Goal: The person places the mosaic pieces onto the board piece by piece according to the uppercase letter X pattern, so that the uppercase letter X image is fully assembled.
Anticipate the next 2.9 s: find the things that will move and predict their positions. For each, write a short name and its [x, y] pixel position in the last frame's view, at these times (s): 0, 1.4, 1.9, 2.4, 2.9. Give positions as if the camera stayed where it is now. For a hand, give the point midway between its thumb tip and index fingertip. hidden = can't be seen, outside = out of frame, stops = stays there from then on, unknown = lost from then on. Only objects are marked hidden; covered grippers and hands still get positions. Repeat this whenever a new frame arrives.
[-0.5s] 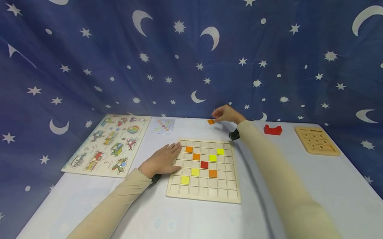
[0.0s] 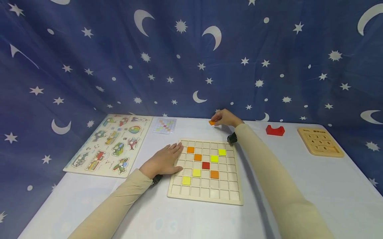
orange square mosaic tile: [212, 123] [219, 130] [221, 142] [226, 169] hidden
right hand: [213, 123] [220, 131] [222, 145] [226, 171] unknown

